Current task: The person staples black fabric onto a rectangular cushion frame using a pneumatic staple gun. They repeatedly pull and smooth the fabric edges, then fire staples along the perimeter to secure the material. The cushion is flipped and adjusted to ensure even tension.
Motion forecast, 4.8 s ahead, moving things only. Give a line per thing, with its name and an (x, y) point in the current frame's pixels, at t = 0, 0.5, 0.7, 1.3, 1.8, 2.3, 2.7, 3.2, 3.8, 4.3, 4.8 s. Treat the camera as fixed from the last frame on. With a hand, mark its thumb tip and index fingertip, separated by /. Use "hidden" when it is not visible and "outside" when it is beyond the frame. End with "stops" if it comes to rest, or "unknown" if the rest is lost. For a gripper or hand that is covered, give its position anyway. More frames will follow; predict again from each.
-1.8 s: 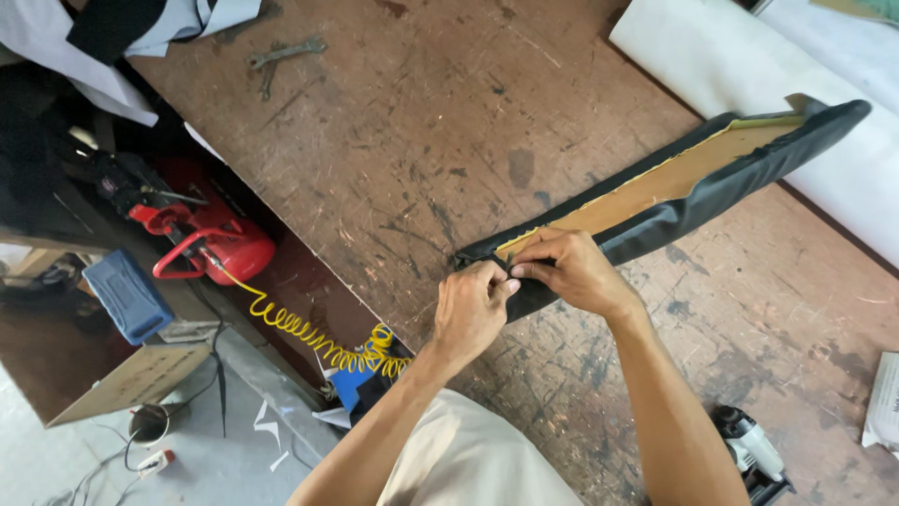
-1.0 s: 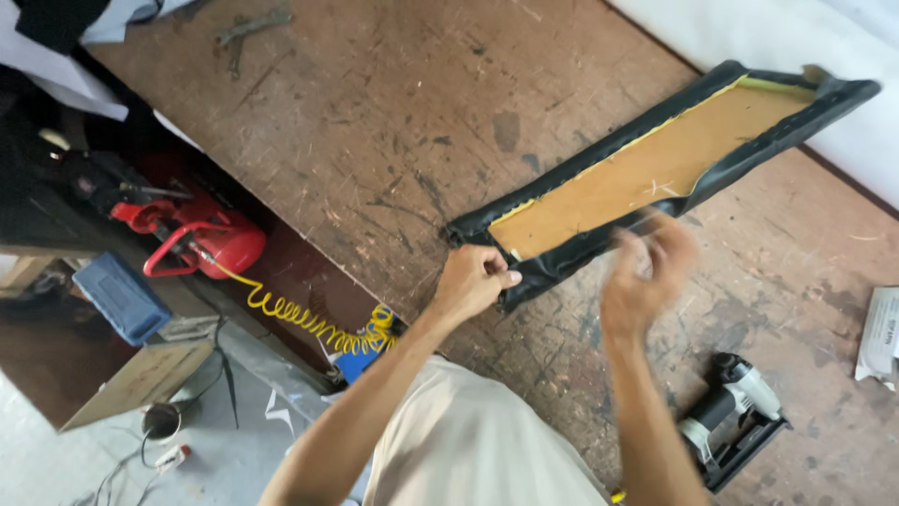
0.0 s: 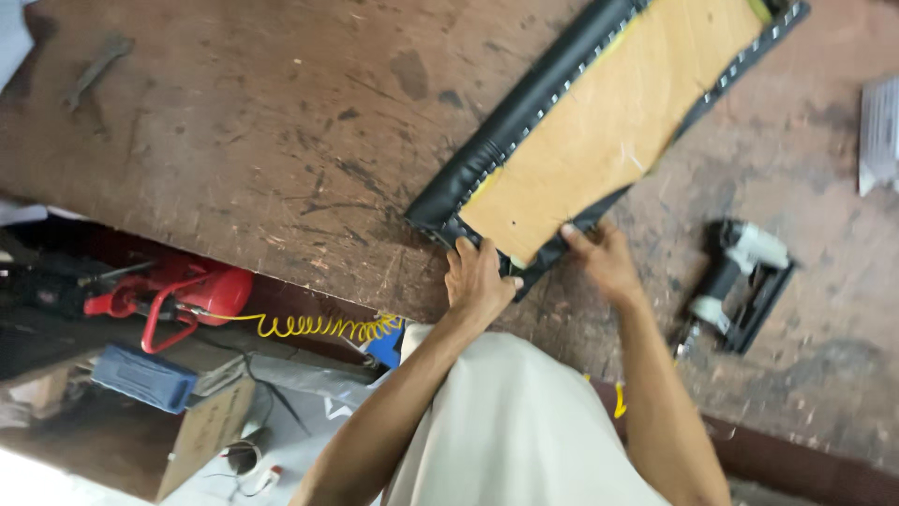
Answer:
black upholstered cushion with wooden back: (597, 119) (599, 128) (596, 135) (592, 143) (596, 142) (598, 135) (589, 136) (597, 141) (609, 123) stops
grey and black pneumatic staple gun: (740, 278) (750, 275) (748, 309) (546, 333) (548, 334) (578, 330) (562, 321) (556, 318) (582, 316) (569, 309) (596, 306)
left hand: (519, 283)/(491, 254) (514, 287)/(491, 266) (516, 289)/(492, 270) (514, 288)/(495, 269) (514, 289)/(497, 269) (539, 289)/(533, 278) (521, 280)/(519, 277) (520, 281)/(522, 281) (532, 269)/(526, 268) (532, 271)/(522, 270) (550, 269)/(537, 264)
right hand: (566, 227)/(570, 213) (697, 272)/(775, 266) (715, 320)/(729, 311) (558, 371)/(559, 328) (562, 376)/(564, 328) (592, 374)/(593, 327) (571, 358)/(578, 319) (578, 365)/(572, 324) (600, 361)/(594, 315) (590, 357)/(584, 308) (606, 345)/(605, 308)

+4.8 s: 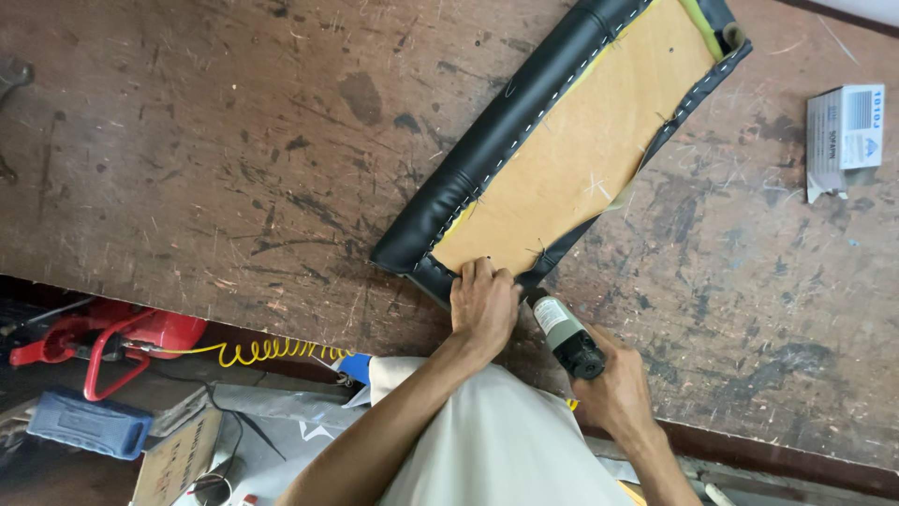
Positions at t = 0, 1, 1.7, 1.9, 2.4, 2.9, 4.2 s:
black upholstered cushion with wooden back: (569, 146) (566, 145) (561, 137) (547, 133) (486, 175) (510, 154) (505, 182)
grey and black pneumatic staple gun: (566, 335) (567, 314) (626, 337) (655, 348) (669, 281) (674, 295) (674, 295)
left hand: (519, 290)/(506, 284) (509, 284)/(500, 286) (508, 279)/(498, 282) (475, 271)/(467, 270) (479, 260)/(481, 248) (494, 224)/(489, 214) (509, 248)/(492, 246)
right hand: (578, 364)/(575, 326) (580, 341)/(575, 306) (624, 370)/(635, 362) (644, 379)/(659, 376) (644, 277)/(684, 278) (540, 257)/(561, 208) (519, 244)/(521, 234)

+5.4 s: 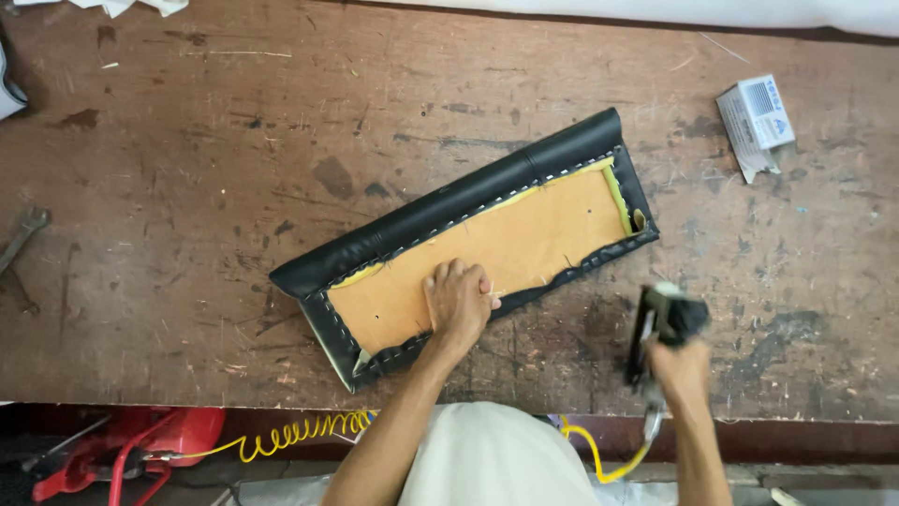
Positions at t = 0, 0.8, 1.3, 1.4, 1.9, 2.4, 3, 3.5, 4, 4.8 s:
grey and black pneumatic staple gun: (666, 333) (540, 344) (539, 345) (538, 345) (523, 352) (521, 355) (509, 364) (509, 364) (501, 365) (497, 372)
left hand: (497, 300)/(486, 290) (497, 304)/(494, 297) (493, 336)/(478, 317) (486, 334)/(475, 324) (480, 321)/(474, 317) (470, 329)/(466, 325) (470, 330)/(462, 319) (470, 334)/(462, 323) (460, 347)/(460, 320) (456, 343)/(459, 328)
right hand: (648, 347)/(652, 334) (548, 374)/(552, 370) (544, 376)/(548, 366) (540, 375)/(539, 359) (528, 381)/(534, 375) (528, 386)/(533, 383) (516, 393)/(522, 384) (516, 395)/(522, 389) (509, 395)/(516, 390) (502, 405)/(507, 396)

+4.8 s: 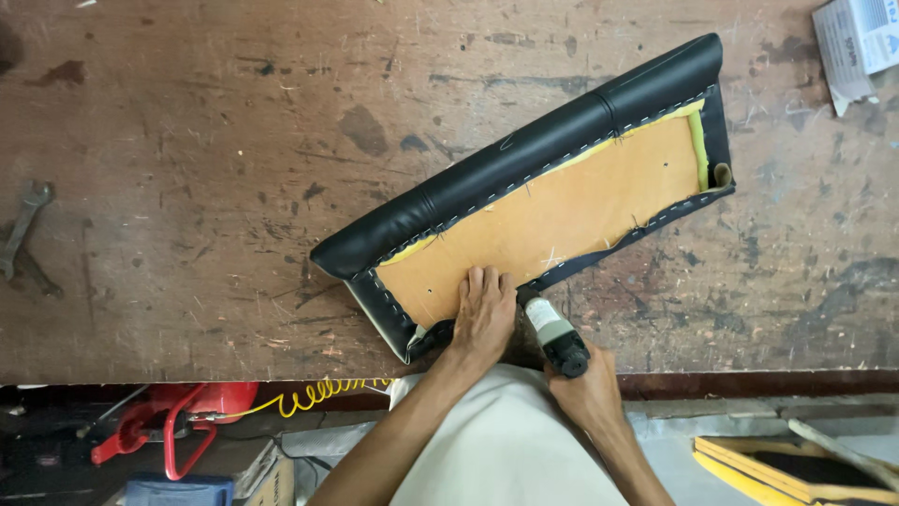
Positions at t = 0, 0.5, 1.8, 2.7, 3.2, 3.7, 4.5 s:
black upholstered cushion with wooden back: (534, 204) (536, 199) (540, 203) (518, 196) (509, 195) stops
grey and black pneumatic staple gun: (556, 335) (551, 343) (522, 353) (666, 323) (645, 271) (641, 264) (633, 275)
left hand: (501, 302)/(505, 287) (493, 302)/(485, 295) (481, 296)/(479, 293) (605, 251)/(595, 235) (586, 231)/(577, 227) (584, 229)/(573, 223) (578, 227)/(565, 219)
right hand: (554, 365)/(558, 355) (548, 369)/(551, 355) (526, 379)/(527, 361) (649, 354)/(646, 327) (637, 301)/(633, 280) (631, 291)/(632, 276) (626, 304)/(619, 290)

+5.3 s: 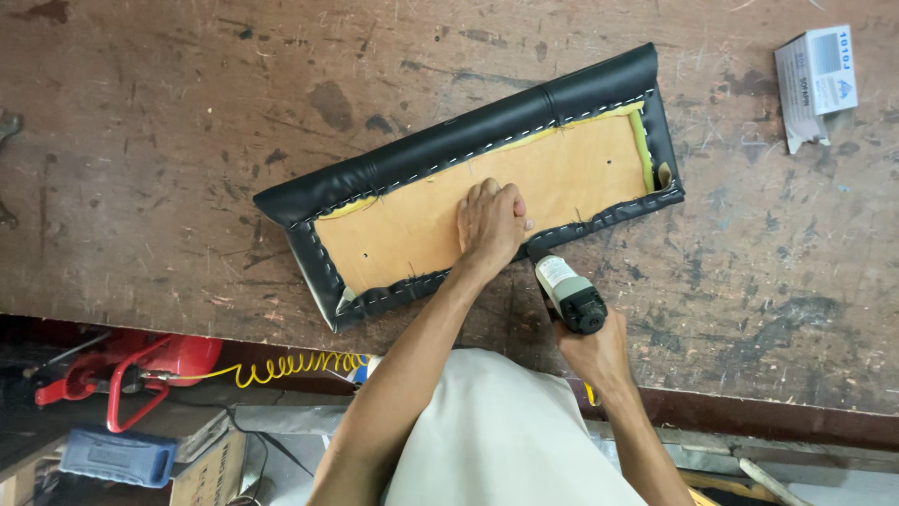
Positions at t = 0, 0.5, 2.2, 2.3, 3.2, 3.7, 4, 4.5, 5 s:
black upholstered cushion with wooden back: (478, 191) (478, 188) (481, 185) (481, 185) (481, 185) (479, 135) (497, 188) (488, 222) (487, 230)
grey and black pneumatic staple gun: (569, 295) (557, 294) hidden (732, 245) (801, 244) stops
left hand: (532, 221)/(519, 213) (525, 216)/(518, 210) (450, 303)/(448, 296) (452, 303)/(448, 297) (304, 264)/(253, 276) (179, 187)/(228, 151) (218, 163)/(244, 156) (311, 207)/(298, 226) (313, 217)/(315, 226)

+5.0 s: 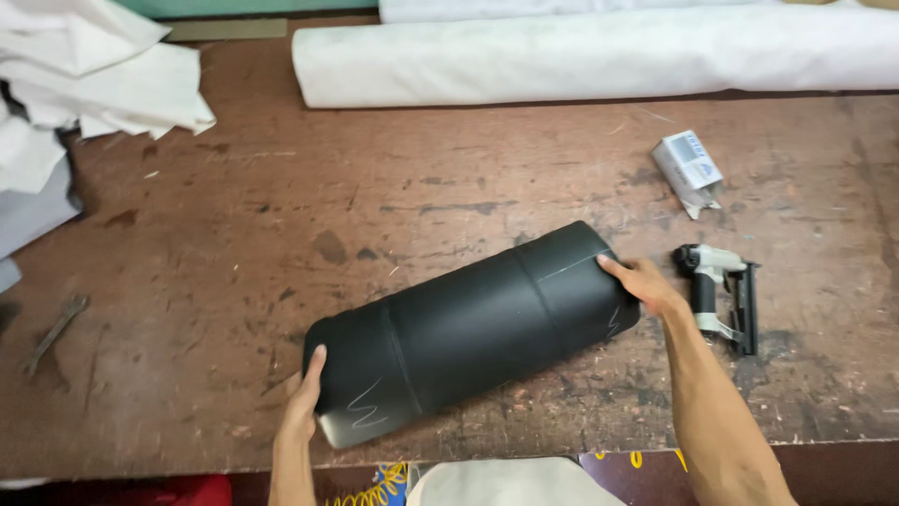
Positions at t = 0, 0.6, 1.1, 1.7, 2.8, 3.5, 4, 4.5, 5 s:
black upholstered cushion with wooden back: (471, 332) (457, 307) (483, 342) (485, 368) (490, 377) stops
left hand: (323, 347)/(325, 357) (253, 355)/(279, 344) (300, 375)/(314, 340) (334, 370)/(302, 378) (333, 382)/(301, 392) stops
right hand: (598, 255)/(609, 269) (640, 228)/(624, 234) (628, 288)/(628, 270) (612, 315)/(632, 293) (614, 324)/(634, 304) stops

